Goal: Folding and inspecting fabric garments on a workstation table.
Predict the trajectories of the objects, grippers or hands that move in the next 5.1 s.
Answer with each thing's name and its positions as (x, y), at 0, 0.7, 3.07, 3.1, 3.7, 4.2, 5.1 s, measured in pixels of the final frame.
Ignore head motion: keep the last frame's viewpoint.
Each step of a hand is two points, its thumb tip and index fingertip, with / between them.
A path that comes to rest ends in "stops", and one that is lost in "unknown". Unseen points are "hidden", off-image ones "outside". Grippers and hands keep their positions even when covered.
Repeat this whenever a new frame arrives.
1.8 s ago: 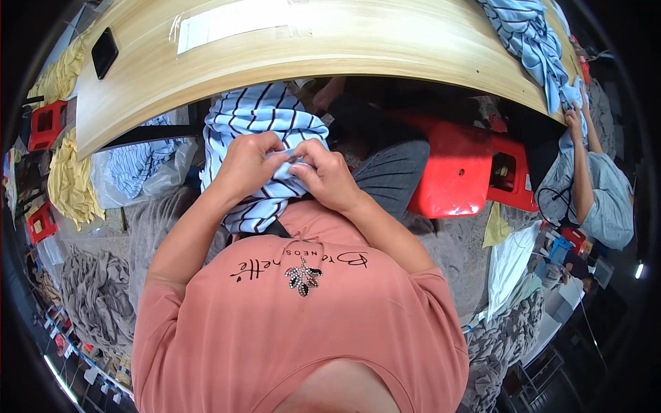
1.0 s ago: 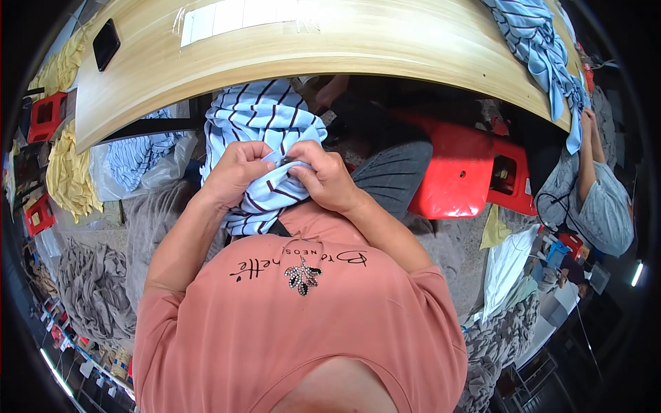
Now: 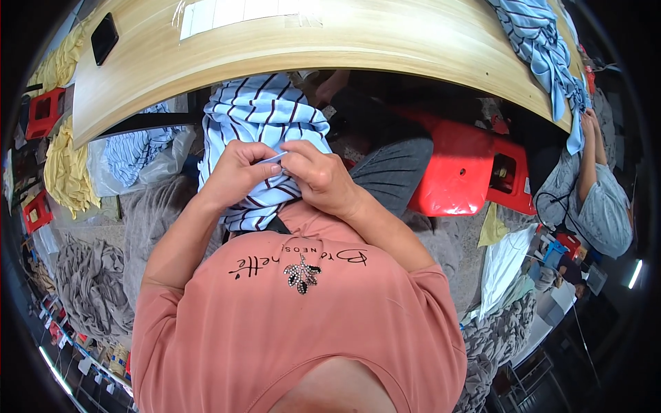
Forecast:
light blue striped shirt: (263, 129) (251, 136) (252, 131) (251, 131) (249, 131) (276, 126) (271, 129)
left hand: (280, 170)/(281, 169) (290, 174)/(288, 168) (266, 166)/(266, 161) (266, 164)/(270, 160) (271, 170)/(271, 175) (258, 148)/(252, 160) (255, 145)/(253, 155)
right hand: (297, 168)/(289, 163) (300, 174)/(300, 168) (281, 165)/(281, 157) (281, 165)/(281, 157) (278, 172)/(281, 163) (264, 161)/(268, 156) (280, 177)/(278, 168)

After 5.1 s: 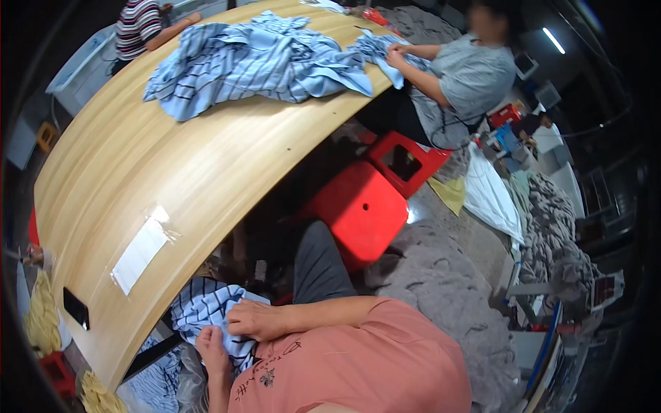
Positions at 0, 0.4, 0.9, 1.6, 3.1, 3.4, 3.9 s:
light blue striped shirt: (215, 313) (209, 313) (206, 313) (202, 319) (206, 328) (205, 328) (199, 323)
left hand: (216, 328)/(221, 335) (234, 331)/(236, 333) (213, 327)/(215, 327) (233, 331)/(232, 330) (236, 342)/(235, 339) (234, 342)/(233, 340) (222, 336)/(218, 328)
right hand: (244, 335)/(237, 331) (253, 337)/(243, 334) (249, 345)/(231, 334) (243, 330)/(234, 325) (246, 339)/(241, 335) (244, 337)/(239, 335) (230, 323)/(229, 323)

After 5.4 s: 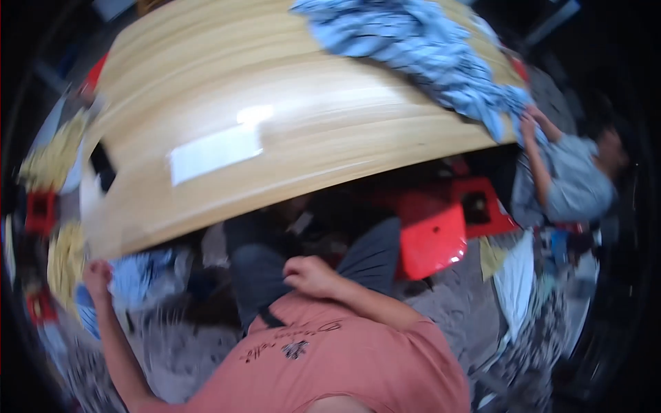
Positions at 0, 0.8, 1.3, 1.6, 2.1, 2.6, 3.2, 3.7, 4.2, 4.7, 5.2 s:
light blue striped shirt: hidden (388, 28) (393, 12) (404, 76) (421, 38) (335, 197) (331, 225) (346, 234) (328, 254) (366, 253) (337, 270)
left hand: (102, 261)/(103, 263) (379, 49)/(373, 48) unknown
right hand: (288, 279)/(288, 274) (332, 254)/(331, 255) (317, 253)/(315, 255) (320, 258)/(318, 259) (326, 259)/(323, 261) (362, 250)/(345, 250) (357, 277)/(351, 262) (302, 363)/(293, 369) (302, 380)/(297, 387) (393, 277)/(353, 262) (317, 391)/(310, 401)

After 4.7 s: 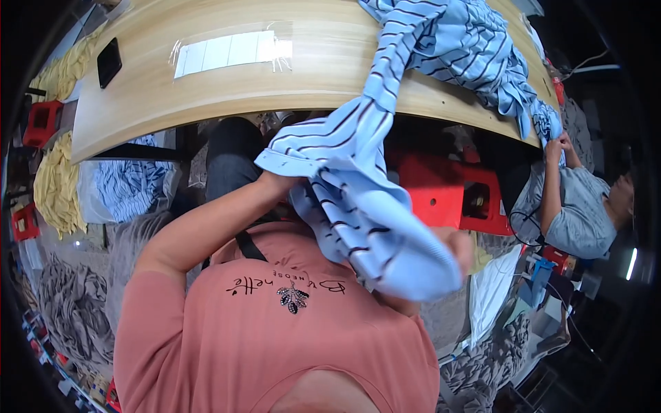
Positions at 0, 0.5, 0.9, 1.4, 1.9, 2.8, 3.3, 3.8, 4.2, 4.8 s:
light blue striped shirt: (356, 186) (318, 191) (286, 238) (184, 260) (256, 185) (283, 138) (298, 171) (296, 221) (277, 234) (251, 207)
left hand: (322, 157)/(328, 150) (308, 188)/(311, 182) (317, 207)/(315, 192) (224, 227)/(228, 196) (245, 239)/(247, 195) (316, 177)/(326, 157) (326, 190)/(333, 177) (272, 250)/(305, 220) (334, 237)/(346, 228) (211, 237)/(235, 181)
right hand: (381, 212)/(338, 187) (262, 329)/(250, 339) (359, 216)/(353, 159) (309, 232)/(285, 207) (329, 174)/(309, 156) (250, 234)/(277, 160) (344, 160)/(346, 155) (344, 174)/(342, 165) (345, 143)/(341, 131) (279, 245)/(265, 195)

